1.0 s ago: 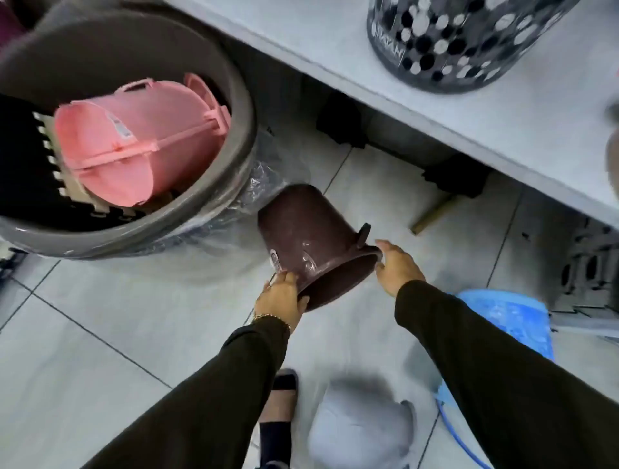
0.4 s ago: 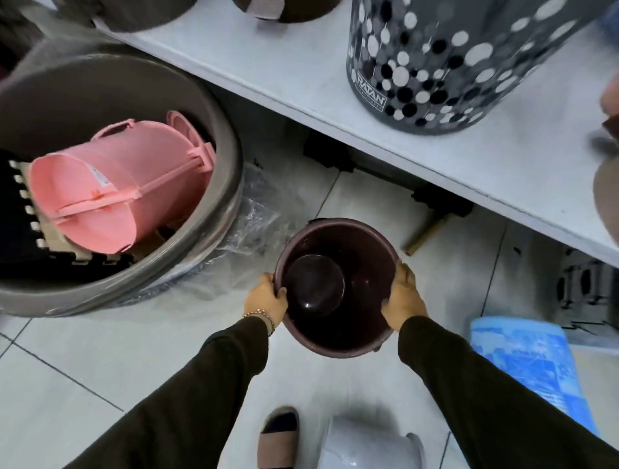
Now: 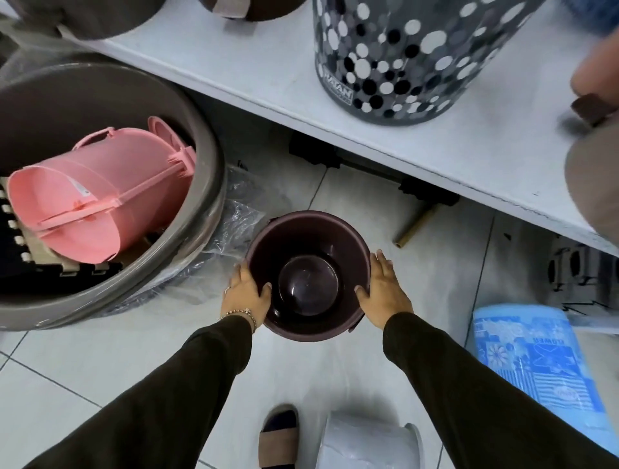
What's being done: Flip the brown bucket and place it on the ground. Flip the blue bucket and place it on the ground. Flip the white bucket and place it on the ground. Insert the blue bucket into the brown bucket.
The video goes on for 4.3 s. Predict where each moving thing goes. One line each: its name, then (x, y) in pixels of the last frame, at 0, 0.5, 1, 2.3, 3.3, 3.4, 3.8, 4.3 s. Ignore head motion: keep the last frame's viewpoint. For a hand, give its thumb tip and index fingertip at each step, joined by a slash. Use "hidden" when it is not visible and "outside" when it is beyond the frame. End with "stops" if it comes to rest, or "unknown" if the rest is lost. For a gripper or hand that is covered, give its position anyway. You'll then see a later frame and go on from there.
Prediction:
blue patterned bucket: (537, 366) (537, 366) (530, 366) (576, 381) stops
small white bucket: (369, 445) (369, 445) (369, 445) (369, 445) outside outside outside outside
left hand: (268, 286)/(248, 262) (428, 382)/(419, 342) (552, 463)/(532, 434) outside outside outside outside (553, 425)/(522, 387)
right hand: (359, 286)/(374, 252) (510, 415)/(523, 352) outside outside outside outside outside (601, 457)/(580, 443)

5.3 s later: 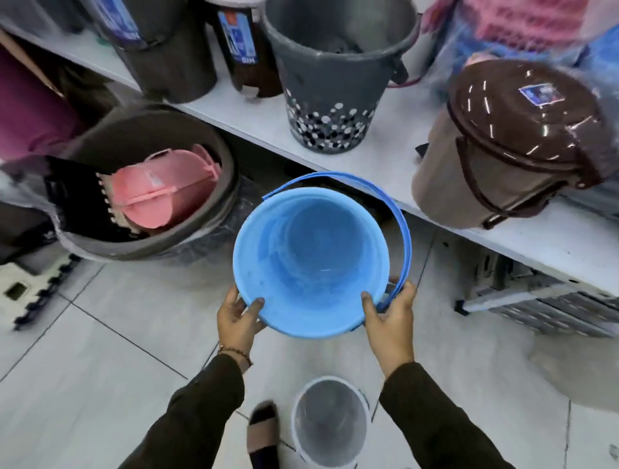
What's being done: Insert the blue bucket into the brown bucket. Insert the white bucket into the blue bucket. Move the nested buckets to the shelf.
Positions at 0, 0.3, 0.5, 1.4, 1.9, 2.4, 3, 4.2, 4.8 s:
brown plastic bucket: (285, 251) (285, 251) (285, 251) (285, 251) (285, 251) (285, 251) hidden hidden (258, 57)
blue patterned bucket: (311, 261) (287, 240) (288, 250) (277, 267) (277, 267) (277, 267) (277, 267) (258, 188) hidden
small white bucket: (330, 422) (330, 422) (330, 422) (330, 422) (335, 409) (338, 286) (285, 266) (267, 251) outside
left hand: (260, 297)/(249, 277) (247, 268)/(234, 250) (252, 273)/(242, 253) (288, 387)/(271, 367) (304, 438)/(296, 416) (291, 327)/(280, 305) (252, 275)/(243, 264) (190, 279)/(195, 262) unknown
right hand: (363, 291)/(383, 279) (325, 260)/(343, 250) (320, 272)/(341, 258) (358, 407)/(376, 392) (362, 443)/(388, 420) (364, 326)/(387, 311) (299, 282)/(316, 275) (276, 282)/(295, 283) unknown

